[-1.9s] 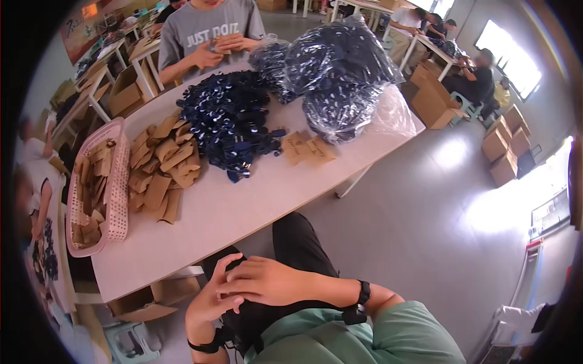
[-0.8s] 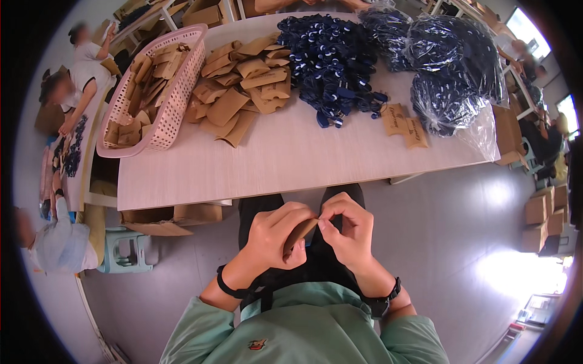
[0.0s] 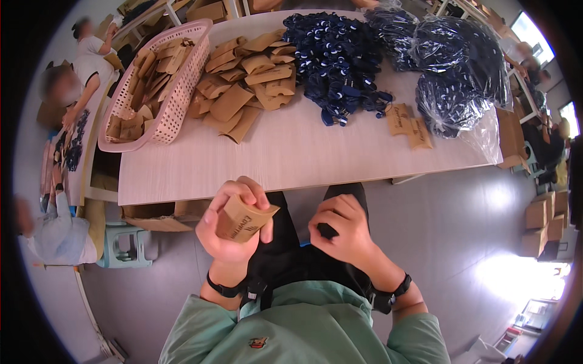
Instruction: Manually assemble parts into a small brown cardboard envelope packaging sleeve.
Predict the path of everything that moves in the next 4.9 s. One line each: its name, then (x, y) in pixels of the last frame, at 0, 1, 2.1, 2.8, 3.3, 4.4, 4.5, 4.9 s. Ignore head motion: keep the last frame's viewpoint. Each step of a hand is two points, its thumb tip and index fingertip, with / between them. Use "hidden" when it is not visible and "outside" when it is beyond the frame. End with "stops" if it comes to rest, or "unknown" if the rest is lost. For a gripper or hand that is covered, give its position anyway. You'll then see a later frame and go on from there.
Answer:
brown cardboard sleeve: (244, 219) (400, 113) (404, 115) stops
brown cardboard sleeve: (243, 126) (238, 126) (233, 139) (237, 141) (236, 144) (225, 145) (220, 147) (211, 173)
navy blue coiled earphones: hidden hidden (403, 80) (430, 135) (392, 148) (363, 82) (380, 79) (373, 179)
left hand: (205, 209)/(249, 202) (249, 150)/(236, 125) (241, 144)/(230, 130) (241, 146)/(231, 141) (238, 148)/(228, 141) (231, 147)/(218, 149) (226, 146)/(212, 151) (229, 169)/(221, 150)
right hand: (315, 228)/(318, 225) (403, 108)/(406, 96) (425, 69)/(419, 57) (431, 100)/(432, 83) (387, 146)/(391, 135) (364, 98)/(366, 75) (389, 75)/(389, 55) (381, 179)/(370, 149)

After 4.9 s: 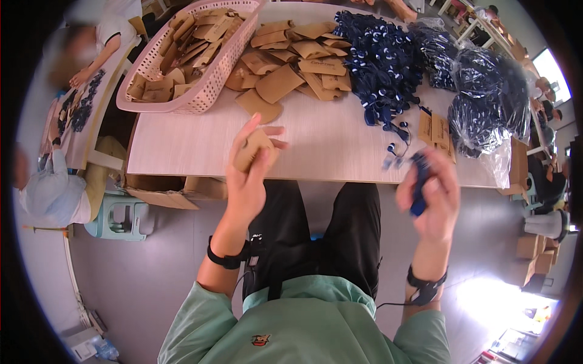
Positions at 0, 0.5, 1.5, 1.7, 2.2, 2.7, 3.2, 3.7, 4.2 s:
brown cardboard sleeve: (255, 150) (325, 224) (323, 235) (324, 231) (325, 217) (328, 221) (332, 224) (340, 232) (344, 244)
navy blue coiled earphones: (419, 182) (363, 224) (358, 221) (361, 217) (350, 210) (353, 213) (364, 216) (378, 232) (380, 230)
left hand: (272, 150)/(268, 129) (345, 229)/(348, 214) (342, 222)/(352, 224) (342, 225)/(349, 222) (342, 219)/(346, 207) (342, 224)/(347, 211) (347, 227)/(355, 211) (352, 233)/(360, 223) (356, 252)/(367, 246)
right hand: (426, 183)/(420, 155) (359, 234)/(361, 216) (369, 223)/(369, 199) (382, 214)/(371, 203) (352, 221)/(361, 218) (354, 219)/(361, 216) (363, 213)/(352, 209) (414, 204)/(392, 223) (413, 202)/(392, 219)

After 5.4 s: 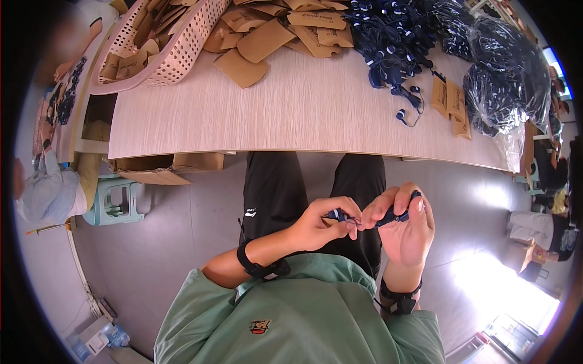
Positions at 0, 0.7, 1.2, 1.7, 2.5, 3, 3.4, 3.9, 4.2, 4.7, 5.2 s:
brown cardboard sleeve: (332, 221) (342, 231) (339, 234) (336, 232) (338, 234) (337, 223) (340, 217) (341, 218) (337, 206) (330, 119) (330, 123)
navy blue coiled earphones: (390, 215) (404, 210) (391, 213) (399, 211) (367, 223) (360, 215) (366, 209) (355, 204) (349, 174) (333, 116) (333, 121)
left hand: (352, 225)/(361, 219) (342, 224)/(365, 225) (340, 216)/(366, 226) (350, 237)/(365, 238) (354, 242)/(358, 233) (354, 238)/(366, 212) (359, 228)/(361, 221) (358, 230)/(359, 225) (357, 221)/(358, 216) (353, 134)/(364, 122) (352, 140)/(361, 127)
right hand: (425, 197)/(397, 212) (432, 195)/(404, 203) (414, 201)/(388, 206) (408, 207)/(386, 204) (357, 225)/(348, 225) (358, 212)/(338, 213) (367, 206)/(344, 208) (352, 201)/(330, 192) (344, 208)/(332, 184) (352, 126)/(347, 113) (352, 132)/(351, 118)

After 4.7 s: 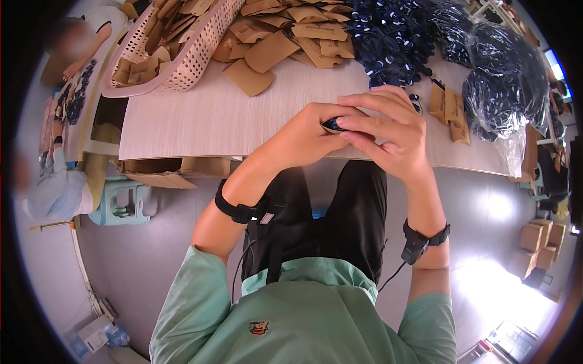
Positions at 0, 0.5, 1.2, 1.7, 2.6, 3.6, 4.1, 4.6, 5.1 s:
brown cardboard sleeve: (332, 126) (332, 130) (331, 133) (345, 114) (347, 106) (335, 134) (366, 208) hidden hidden
navy blue coiled earphones: (334, 124) (334, 128) (332, 131) (346, 112) hidden hidden hidden hidden hidden
left hand: (354, 140)/(364, 129) (352, 146)/(361, 134) (355, 148)/(366, 133) (353, 135)/(347, 98) (343, 111)/(342, 93) (341, 148)/(343, 118) (356, 214)/(360, 213) (355, 209)/(354, 206) (353, 206)/(349, 208)
right hand: (352, 133)/(346, 121) (352, 138)/(351, 125) (351, 137)/(349, 129) (346, 126)/(361, 103) (354, 105)/(346, 101) (350, 160)/(362, 118) (338, 222)/(334, 215) (342, 205)/(336, 186) (347, 220)/(341, 199)

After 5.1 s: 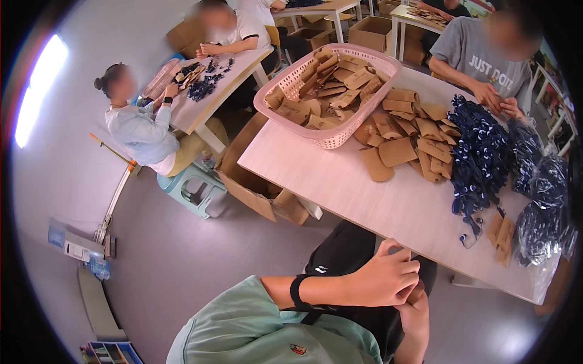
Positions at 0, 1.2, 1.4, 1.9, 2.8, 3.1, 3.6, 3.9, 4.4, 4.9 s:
brown cardboard sleeve: hidden (406, 293) (409, 289) (403, 284) (404, 293) (398, 291) (395, 277) (387, 267) (417, 292) (407, 285)
left hand: (408, 287)/(405, 287) (397, 313)/(422, 281) (395, 309)/(418, 276) (397, 274)/(404, 279) (408, 290)/(414, 274) (397, 290)/(406, 279) (394, 257)/(396, 270) (381, 243)/(397, 241) (397, 300)/(416, 279) (400, 274)/(419, 268)
right hand: (395, 299)/(398, 281) (423, 287)/(416, 272) (420, 287)/(419, 285) (403, 288)/(405, 285) (411, 288)/(416, 286) (408, 287)/(411, 287) (399, 289)/(406, 291) (401, 295)/(412, 289) (401, 296)/(421, 279) (405, 291)/(417, 281)

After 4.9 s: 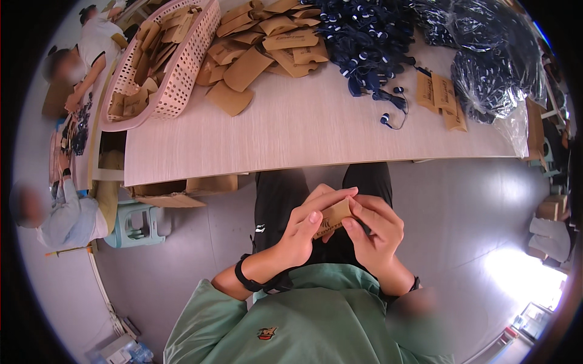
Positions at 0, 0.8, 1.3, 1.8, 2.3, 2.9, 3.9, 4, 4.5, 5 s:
brown cardboard sleeve: (333, 217) (330, 238) (305, 217) (389, 194) (435, 88) (426, 83) (407, 87) stops
brown cardboard sleeve: (230, 98) (230, 98) (230, 98) (230, 98) (230, 98) (230, 98) (237, 106) (234, 107) (230, 98) (249, 198)
brown cardboard sleeve: (247, 69) (247, 69) (247, 69) (247, 69) (247, 69) (247, 69) (247, 69) (247, 69) (241, 77) (250, 97)
navy blue coiled earphones: hidden hidden hidden hidden hidden hidden (392, 50) (407, 35) (423, 149) (377, 202)
left hand: (315, 210)/(346, 183) (341, 239)/(346, 216) (278, 196)/(322, 204) (351, 222)/(356, 165) (251, 124)/(239, 100) (250, 118)/(234, 103) (246, 116)/(234, 91) (244, 115)/(232, 91) (228, 116)/(219, 103) (229, 171)/(244, 178)
right hand: (344, 218)/(349, 202) (353, 225)/(359, 221) (341, 221)/(343, 221) (400, 193)/(391, 170) (442, 91)/(452, 70) (421, 97)/(431, 70) (384, 55)/(391, 42) (395, 42)/(400, 33) (435, 115)/(419, 128) (395, 182)/(368, 186)

